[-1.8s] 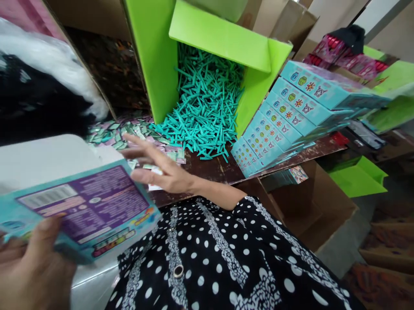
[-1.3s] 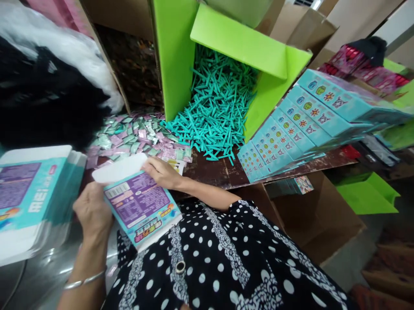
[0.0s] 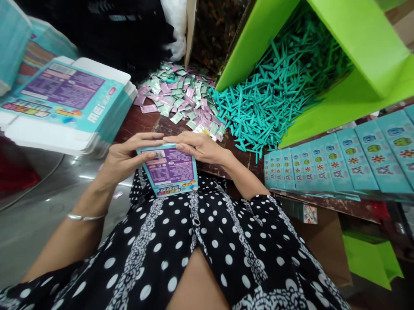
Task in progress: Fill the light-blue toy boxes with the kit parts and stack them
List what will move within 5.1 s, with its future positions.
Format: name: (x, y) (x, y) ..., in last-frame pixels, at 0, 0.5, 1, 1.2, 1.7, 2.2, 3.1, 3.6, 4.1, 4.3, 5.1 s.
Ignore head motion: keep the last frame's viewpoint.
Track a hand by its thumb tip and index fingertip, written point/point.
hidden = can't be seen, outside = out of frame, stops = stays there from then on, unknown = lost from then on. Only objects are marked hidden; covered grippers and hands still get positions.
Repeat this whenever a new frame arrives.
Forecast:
light-blue toy box: (169, 170) (140, 128) (131, 182) (135, 183) (135, 184) (135, 184) (141, 168) (136, 169) (141, 155) (144, 152) (145, 159)
white picture card: hidden hidden (199, 142) (197, 142) (197, 142) (198, 141) (203, 94) (160, 99) (166, 83) (169, 84) (149, 26)
small green sachet: hidden hidden hidden hidden hidden hidden hidden hidden (169, 78) (173, 82) (149, 18)
left hand: (159, 155)/(161, 145) (105, 121)/(86, 106) (140, 165)/(139, 160) (142, 165)/(139, 161) (144, 167)/(141, 162) (144, 166)/(142, 162) (146, 148)/(138, 155) (142, 145)/(138, 155) (137, 134)/(131, 145) (141, 132)/(133, 143) (144, 135)/(142, 145)
right hand: (174, 147)/(162, 146) (191, 148)/(187, 121) (186, 157)/(189, 139) (195, 158)/(199, 138) (197, 155)/(199, 141) (200, 152)/(200, 143) (204, 97)/(196, 101) (166, 111)/(169, 114) (170, 79)/(173, 66) (172, 77)/(177, 75) (157, 25)/(150, 29)

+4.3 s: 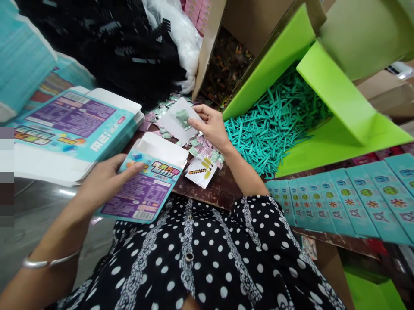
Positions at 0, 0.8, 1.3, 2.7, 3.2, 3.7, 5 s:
light-blue toy box: (144, 183) (143, 189) (142, 188) (161, 182) (148, 181) (151, 186) (155, 181)
white picture card: (180, 120) (167, 70) (165, 41) (179, 139) hidden hidden hidden
small green sachet: (183, 118) (167, 64) hidden (190, 137) hidden hidden hidden
left hand: (144, 163)/(133, 171) (146, 164)/(141, 171) (145, 165)/(142, 171) (156, 162)/(146, 167) (142, 162)/(130, 168) (149, 166)/(140, 169) (153, 158)/(149, 166)
right hand: (184, 116)/(187, 111) (174, 70)/(167, 72) (170, 51)/(168, 54) (184, 153)/(191, 151) (234, 138)/(230, 137) (249, 127)/(245, 132) (211, 103)/(213, 103)

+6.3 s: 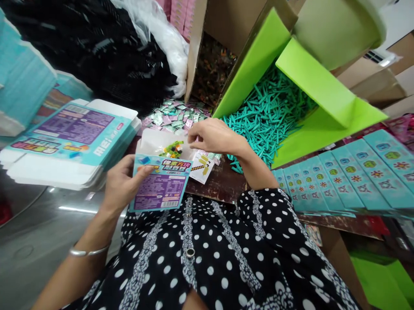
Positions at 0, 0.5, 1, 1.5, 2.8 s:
light-blue toy box: (161, 179) (166, 185) (164, 182) (164, 179) (182, 202)
clear bag of colorful beads: (173, 149) (180, 159) hidden hidden hidden
left hand: (152, 164)/(147, 163) (163, 169)/(159, 165) (155, 162)/(151, 162) (151, 161)/(141, 150) (171, 173)/(171, 168)
right hand: (193, 143)/(193, 143) (183, 155)/(177, 156) (163, 149)/(171, 149) (171, 128)/(174, 133) (182, 173)/(173, 164)

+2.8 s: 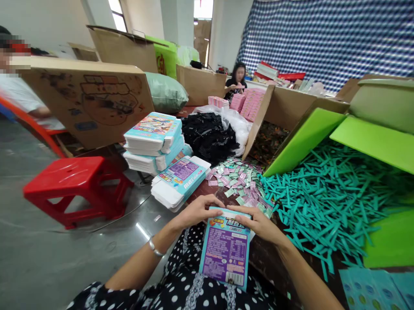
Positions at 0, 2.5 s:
left hand: (224, 214)/(224, 209) (228, 204)/(226, 205)

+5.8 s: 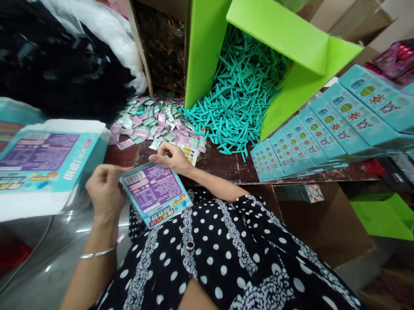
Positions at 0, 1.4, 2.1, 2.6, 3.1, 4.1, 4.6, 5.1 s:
light-blue toy box: (155, 193) (118, 167) (114, 220) (128, 214) (127, 215) (131, 215) (130, 214) (138, 201)
white picture card: (188, 155) (188, 155) (188, 155) (182, 158) (180, 163) (195, 139) (215, 122) (139, 106)
small green sachet: hidden hidden hidden hidden hidden hidden (212, 116) (134, 99)
left hand: (122, 164)/(117, 172) (69, 172)/(59, 172) (115, 199)/(109, 201) (129, 191)/(124, 196) (130, 191)/(125, 195) (134, 189)/(132, 191) (133, 189)/(131, 191) (135, 176)/(133, 184)
right hand: (141, 158)/(160, 155) (167, 170)/(157, 143) unknown

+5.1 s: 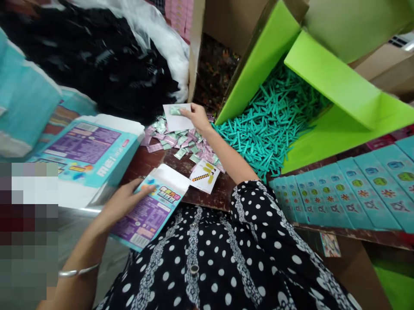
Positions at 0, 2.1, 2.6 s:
light-blue toy box: (150, 209) (167, 193) (171, 195)
left hand: (157, 185)/(150, 189) (158, 176)/(152, 180) (164, 176)/(158, 175)
right hand: (171, 106)/(183, 111) (175, 152)/(172, 148) (171, 169)/(173, 168)

